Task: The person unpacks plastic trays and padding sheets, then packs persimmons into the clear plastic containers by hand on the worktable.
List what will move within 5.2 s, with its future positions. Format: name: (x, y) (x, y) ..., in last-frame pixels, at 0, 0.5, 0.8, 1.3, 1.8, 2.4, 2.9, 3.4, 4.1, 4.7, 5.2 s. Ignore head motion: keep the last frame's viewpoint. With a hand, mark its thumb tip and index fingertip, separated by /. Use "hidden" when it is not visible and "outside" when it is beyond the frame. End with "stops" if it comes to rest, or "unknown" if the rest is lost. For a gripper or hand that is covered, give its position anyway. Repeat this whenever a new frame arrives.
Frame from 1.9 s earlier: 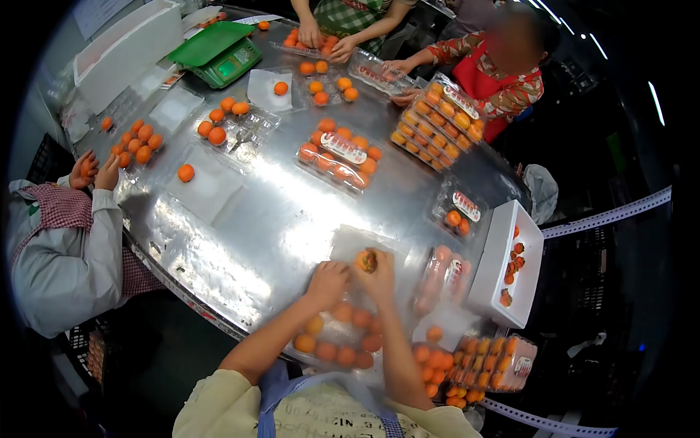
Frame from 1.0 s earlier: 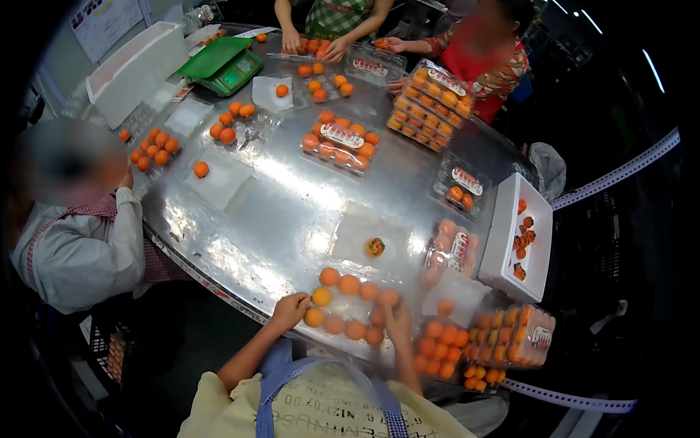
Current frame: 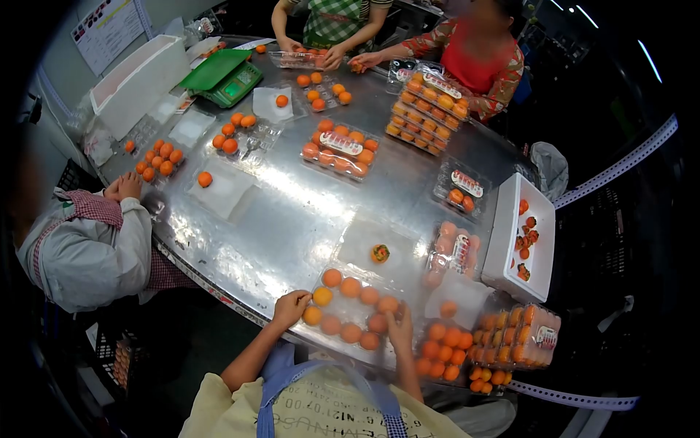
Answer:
orange persimmon: (387, 306) (387, 306) (387, 306) (387, 306) (387, 306) (387, 303) (377, 316) (375, 318) hidden hidden hidden
orange persimmon: (377, 323) (377, 323) (377, 323) (377, 323) (377, 323) (377, 323) (377, 323) (377, 323) (377, 323) (376, 323) (360, 329)
left hand: (309, 296)/(310, 296) (309, 297)/(308, 295) (309, 298)/(308, 295) (309, 297)/(308, 295) (308, 296)/(307, 295) (307, 299)/(307, 293) (371, 327)/(375, 304) (365, 331)/(362, 301) (297, 292)/(289, 310) (350, 324)/(352, 311) (354, 339)/(363, 317)
right hand: (387, 312)/(404, 301) (393, 304)/(402, 298) (393, 304)/(400, 298) (392, 302)/(397, 297) (390, 311)/(405, 297) (386, 311)/(396, 294) (372, 333)/(383, 305) (369, 333)/(378, 305) (388, 314)/(390, 302) (380, 327)/(378, 315) (373, 326)/(362, 321)

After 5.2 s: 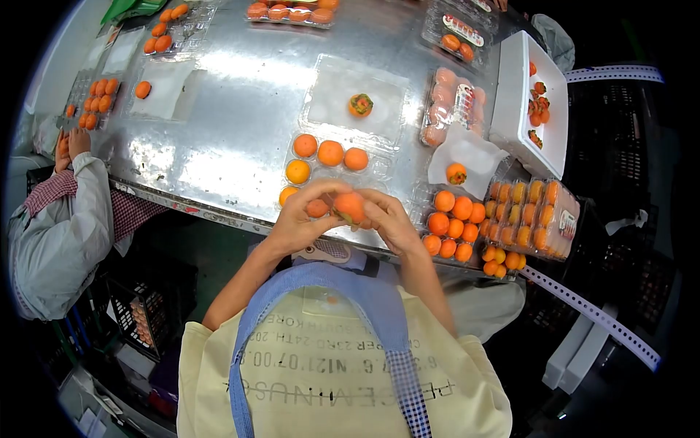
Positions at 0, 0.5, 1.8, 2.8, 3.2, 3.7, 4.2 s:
orange persimmon: (349, 207) (469, 143) hidden hidden hidden hidden hidden
orange persimmon: (342, 211) (342, 211) hidden (342, 210) (343, 207) (341, 206) (393, 183)
left hand: (341, 223)/(347, 190) (327, 202)/(324, 169) (354, 244)/(360, 196) (288, 189)/(286, 174) (299, 195)/(298, 180) (334, 227)/(335, 192) (288, 200)/(282, 178)
right hand: (363, 203)/(348, 196) (484, 147)/(469, 135) (370, 225)/(359, 204) (344, 224)/(344, 200) (346, 221)/(348, 197) (349, 207)/(337, 193) (401, 181)/(387, 176)

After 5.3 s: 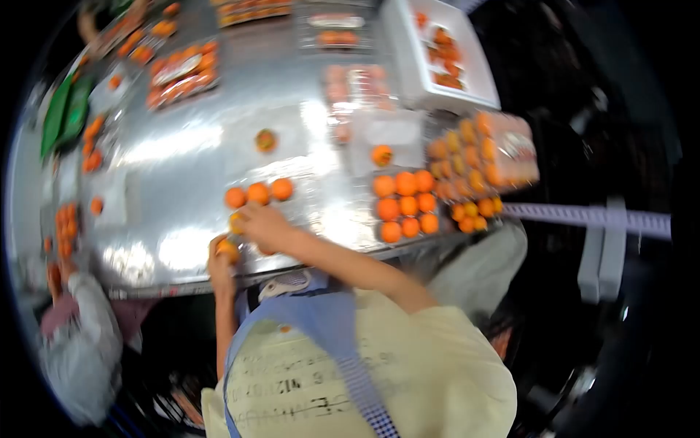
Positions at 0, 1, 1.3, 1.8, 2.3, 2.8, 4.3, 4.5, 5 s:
clear plastic clamshell container: (271, 182) (271, 182) (271, 182) (271, 182) (271, 182) (271, 182) (263, 179) (257, 179) (267, 180)
yellow persimmon: (237, 222) (333, 216) (457, 219) (447, 213) stops
yellow persimmon: (226, 250) (329, 240) (366, 237) (416, 232) (451, 227) stops
left hand: (225, 248)/(225, 237) (339, 267)/(345, 241) (327, 250)/(332, 240) (353, 251)/(357, 245) (327, 248)/(331, 241) (267, 254)/(269, 247) (210, 194)/(217, 196) (211, 188)/(209, 183) (227, 157)/(223, 163)
right hand: (253, 234)/(240, 226) (354, 211)/(329, 212) (452, 223)/(471, 215) (446, 219)/(460, 210) (411, 222)/(414, 213) outside (265, 151)/(257, 131) (262, 151)/(260, 129) (254, 158)/(253, 134)

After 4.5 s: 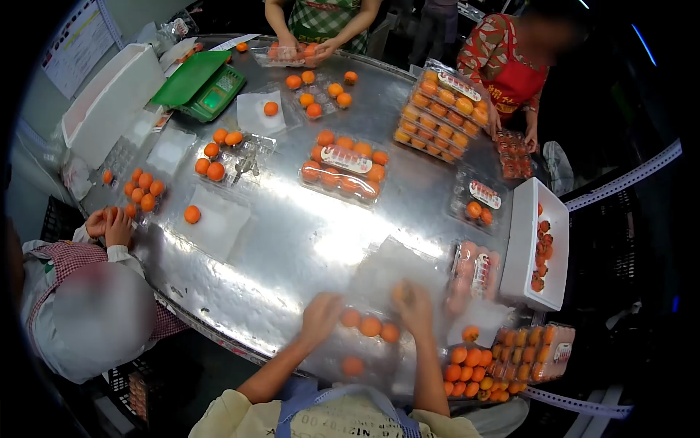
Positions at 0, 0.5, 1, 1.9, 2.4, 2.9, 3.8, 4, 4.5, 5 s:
left hand: (342, 304)/(339, 297) (361, 280)/(351, 280) (359, 302)/(345, 280) (347, 338)/(351, 334) (343, 331)/(347, 328) (348, 330)/(343, 344) (353, 337)/(346, 353) stops
right hand: (399, 299)/(407, 280) (389, 300)/(397, 280) (381, 331)/(388, 309) (369, 349)/(376, 332) (369, 347)/(378, 328) (376, 339)/(386, 318) (380, 333)/(371, 328) (378, 334)/(369, 329) (374, 335)/(364, 336) (370, 336)/(362, 332)

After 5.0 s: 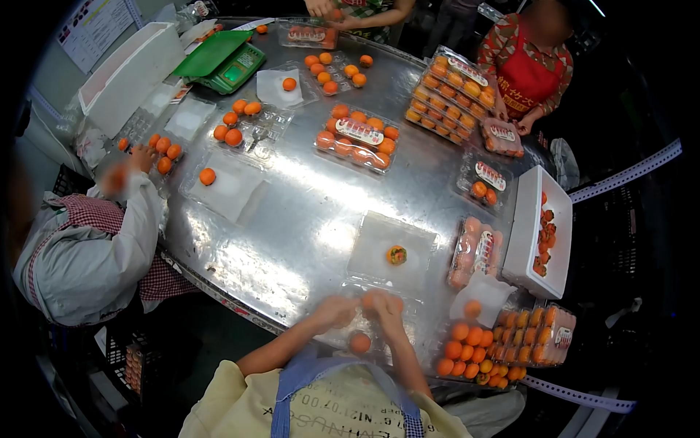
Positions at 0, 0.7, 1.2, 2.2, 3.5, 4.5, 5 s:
orange persimmon: hidden hidden (350, 311) (355, 316) (455, 308) hidden hidden
orange persimmon: (371, 300) (370, 302) (384, 296) (378, 305) (467, 290) hidden hidden
left hand: (356, 298)/(348, 314) (357, 299)/(349, 314) (357, 285)/(367, 300) (378, 325)/(379, 291) (378, 329)/(385, 296) (336, 320)/(333, 316) (335, 310)/(332, 304)
right hand: (375, 297)/(367, 293) (375, 297)/(366, 295) (380, 308)/(388, 275) (385, 307)/(380, 293) (475, 293)/(459, 283) (372, 351)/(378, 339) (363, 347)/(369, 331)

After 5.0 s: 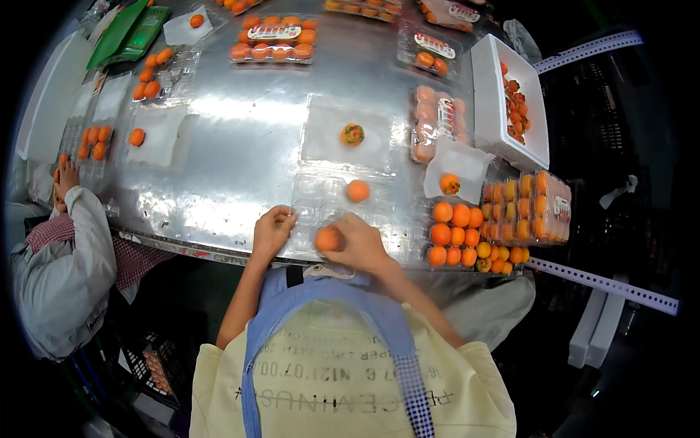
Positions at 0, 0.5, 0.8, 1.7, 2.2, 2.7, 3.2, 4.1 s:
orange persimmon: (328, 239) (359, 213) (366, 213) (388, 212) (389, 206) (514, 133) hidden hidden
orange persimmon: (358, 191) (358, 191) (358, 190) (381, 187) (369, 193) (522, 122) hidden hidden
left hand: (293, 219)/(289, 213) (334, 233)/(335, 197) stops
right hand: (332, 250)/(333, 230) (377, 205)/(354, 197) (368, 197)/(365, 182) (403, 181)/(372, 172) (362, 207)/(378, 172) (542, 129)/(521, 114) (430, 187)/(399, 174) (419, 226)/(418, 215)

